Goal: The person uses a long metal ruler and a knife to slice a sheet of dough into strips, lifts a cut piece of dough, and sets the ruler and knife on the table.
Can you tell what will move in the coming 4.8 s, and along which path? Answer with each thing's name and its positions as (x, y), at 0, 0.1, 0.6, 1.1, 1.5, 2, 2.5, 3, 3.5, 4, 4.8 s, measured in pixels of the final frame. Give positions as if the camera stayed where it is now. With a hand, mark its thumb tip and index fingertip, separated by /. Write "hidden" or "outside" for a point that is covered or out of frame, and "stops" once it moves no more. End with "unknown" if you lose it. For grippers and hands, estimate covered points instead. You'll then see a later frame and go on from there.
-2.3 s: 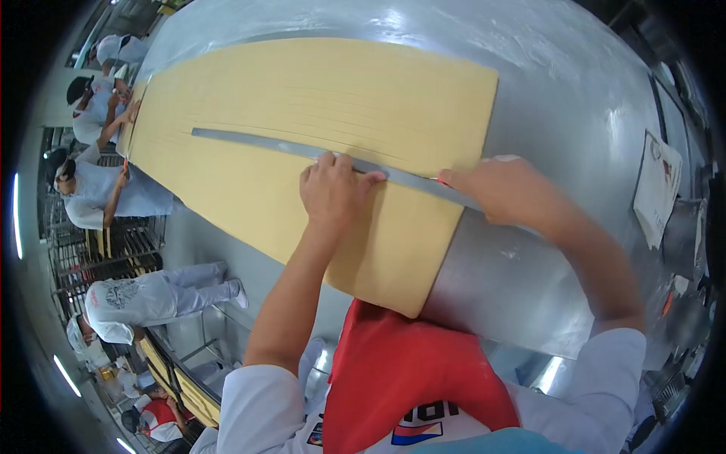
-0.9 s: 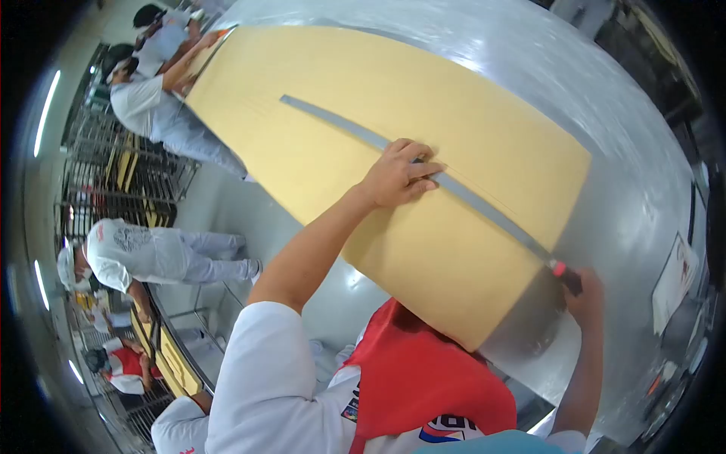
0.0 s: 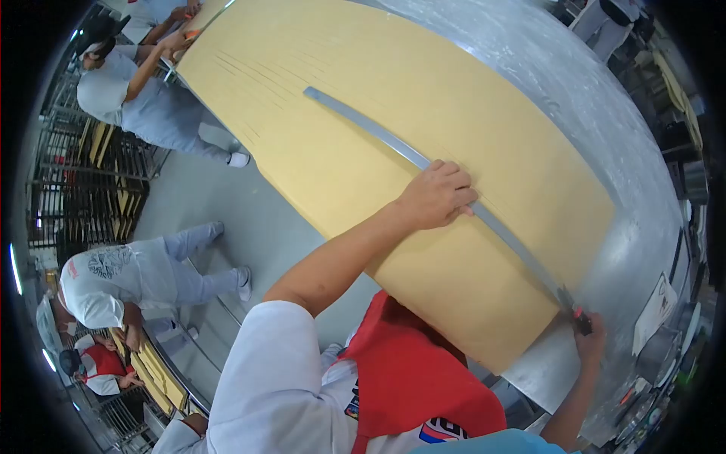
long metal ruler: (479, 210) (478, 206) (484, 171) (535, 227) (544, 239) (546, 241) (541, 235) (484, 186) (437, 153) (445, 158) (481, 186)
red and black utility knife: (579, 314) (579, 312) (587, 277) (566, 279) (567, 287) (568, 286) (568, 286) (509, 144) (332, 71) (312, 65) (465, 157)
left hand: (470, 214)/(471, 199) (469, 208)/(470, 193) (472, 166)/(476, 150) (492, 217)/(500, 197) (494, 217)/(507, 202) (494, 219)/(507, 202) (493, 217)/(505, 199) (503, 234)/(511, 214) (499, 241)/(500, 226) (509, 237)/(512, 218) (499, 235)/(502, 215)
right hand: (576, 328)/(586, 318) (578, 325)/(587, 315) (590, 291)/(596, 280) (577, 294)/(585, 283) (578, 299)/(586, 290) (578, 300)/(587, 290) (579, 298)/(586, 288) (526, 174)/(518, 137) (350, 81)/(337, 64) (332, 67)/(316, 62) (500, 176)/(468, 152)

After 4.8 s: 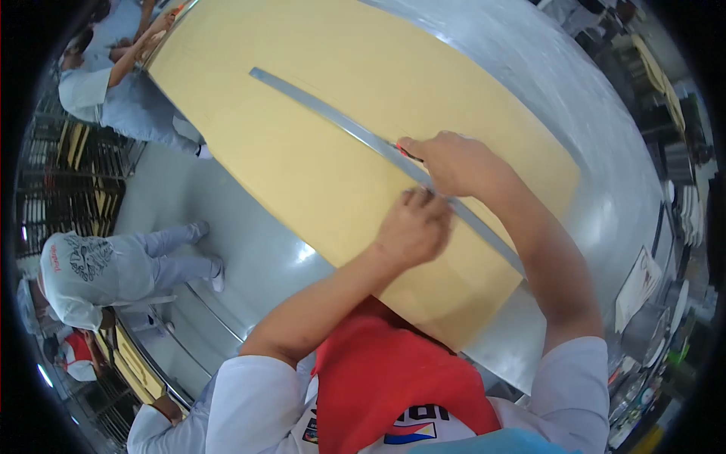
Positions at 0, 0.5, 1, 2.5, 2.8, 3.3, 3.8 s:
long metal ruler: (424, 179) (484, 237) (502, 248) (434, 189) (430, 187) (432, 190) (483, 240)
red and black utility knife: (404, 151) (525, 260) (538, 270) (543, 289) (542, 289) (541, 292) (526, 299)
left hand: (443, 229)/(447, 208) (486, 235)/(452, 228) (491, 239)/(529, 249) (419, 191)/(414, 173) (414, 189)/(408, 170) (416, 193)/(414, 176) (457, 247)/(467, 224)
right hand: (441, 170)/(408, 146) (548, 278)/(531, 259) (554, 293)/(540, 267) (548, 301)/(554, 294) (545, 302)/(552, 293) (545, 306)/(551, 296) (539, 311)/(545, 301)

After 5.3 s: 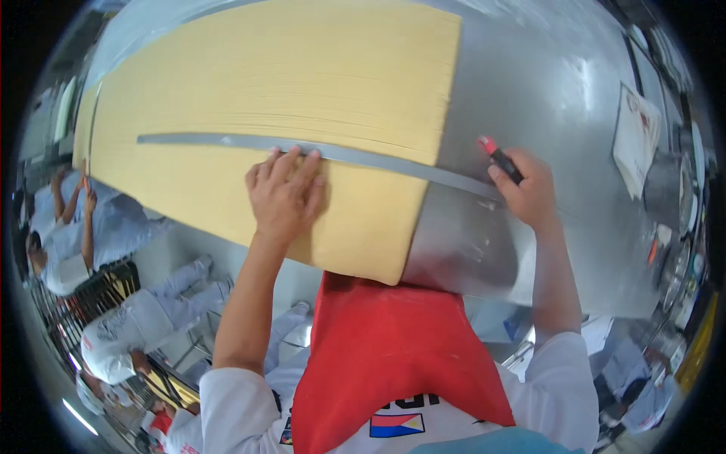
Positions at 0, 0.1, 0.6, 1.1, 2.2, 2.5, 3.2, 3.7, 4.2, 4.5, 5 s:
long metal ruler: (363, 158) (335, 153) (252, 137) (248, 127) (275, 143) (297, 150) (364, 167) (362, 164) (280, 143) (273, 137) (276, 149)
red and black utility knife: (490, 148) (466, 116) (161, 133) (148, 132) (197, 135) (296, 143) (432, 171) (504, 189) (456, 176) (480, 181) (477, 194)
left hand: (316, 178)/(315, 153) (317, 181)/(316, 155) (307, 181)/(306, 162) (307, 188)/(305, 175) (310, 178)/(307, 155) (309, 182)/(305, 163) (358, 160)/(353, 110) (358, 171)/(403, 164) (262, 155)/(258, 135) (241, 149)/(234, 138) (237, 166)/(229, 155)
right hand: (497, 175)/(500, 165) (476, 145)/(475, 133) (176, 134)/(162, 124) (158, 130)/(149, 122) (212, 126)/(199, 127) (331, 141)/(297, 134) (489, 197)/(439, 170) (537, 208)/(512, 185) (476, 196)/(479, 180) (480, 196)/(487, 185) (481, 212)/(484, 198)

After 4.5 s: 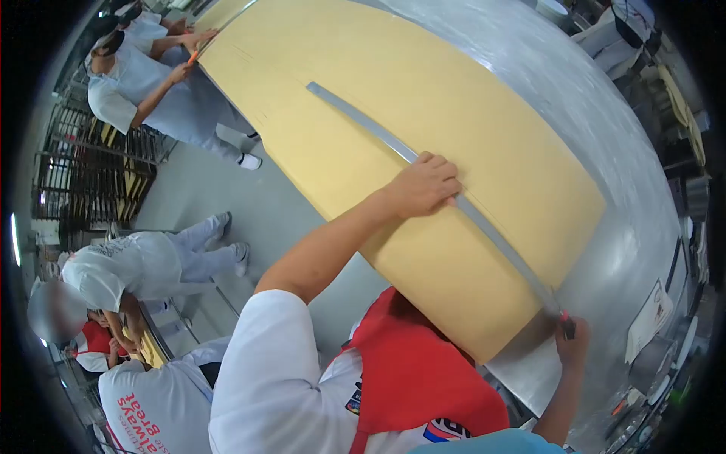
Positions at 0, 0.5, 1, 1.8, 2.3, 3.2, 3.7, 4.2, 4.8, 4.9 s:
long metal ruler: (465, 205) (456, 215) (457, 216) (523, 277) (526, 276) (515, 267) (515, 270) (468, 217) (433, 177) (433, 176)
red and black utility knife: (565, 319) (558, 326) (557, 329) (548, 334) (548, 330) (549, 334) (550, 331) (498, 191) (332, 92) (331, 92)
left hand: (454, 202)/(456, 190) (442, 213)/(439, 197) (445, 217)/(444, 202) (486, 273)/(496, 250) (485, 268)/(497, 245) (484, 264)/(496, 245) (481, 266)/(496, 246) (482, 270)/(492, 251) (478, 275)/(476, 258) (480, 274)/(479, 255)
right hand: (559, 328)/(568, 324) (554, 338)/(562, 331) (554, 341)/(562, 334) (560, 341)/(568, 336) (558, 339)/(568, 334) (559, 341)/(567, 334) (558, 342)/(567, 333) (511, 221)/(509, 183) (349, 105)/(340, 86) (349, 104)/(337, 86)

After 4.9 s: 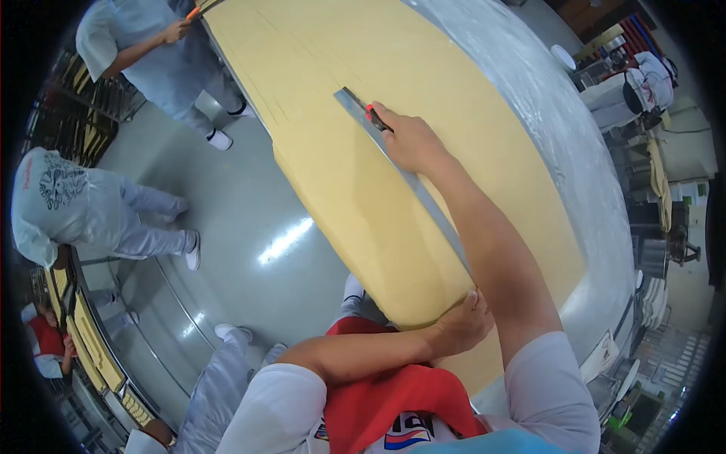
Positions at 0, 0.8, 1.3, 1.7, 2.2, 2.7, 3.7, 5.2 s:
long metal ruler: (447, 227) (469, 266) (496, 316) (498, 330) (504, 348) (485, 329) (458, 293) (494, 349)
red and black utility knife: (370, 110) (426, 175) (515, 325) (530, 355) (531, 378) (510, 375) (510, 379) (504, 383)
left hand: (477, 331)/(477, 312) (479, 324)/(484, 306) (491, 327)/(487, 305) (498, 325)/(515, 294) (500, 344)/(515, 353) (474, 334)/(489, 328) (457, 306)/(460, 289) (450, 284)/(415, 222)
right hand: (389, 133)/(377, 104) (458, 198)/(426, 170) (530, 344)/(517, 324) (537, 369)/(530, 358) (538, 395)/(535, 380) (510, 386)/(519, 379) (511, 389)/(517, 386) (512, 392)/(520, 385)

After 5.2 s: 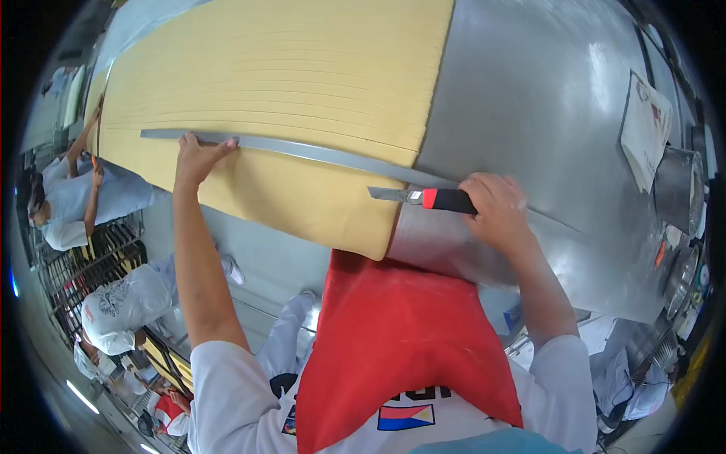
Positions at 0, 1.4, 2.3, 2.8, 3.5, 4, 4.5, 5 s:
long metal ruler: (349, 160) (265, 131) (228, 130) (209, 130) (276, 137) (326, 151) (352, 158) (352, 156)
red and black utility knife: (429, 199) (272, 71) (149, 123) (138, 129) (248, 134) (325, 145) (420, 162) (494, 180)
right hand: (467, 207)/(465, 189) (295, 90)/(284, 69) (157, 122)/(150, 116) (141, 122)/(144, 125) (279, 129)/(253, 127) (381, 150)/(337, 141) (479, 180)/(431, 163) (525, 214)/(508, 181)

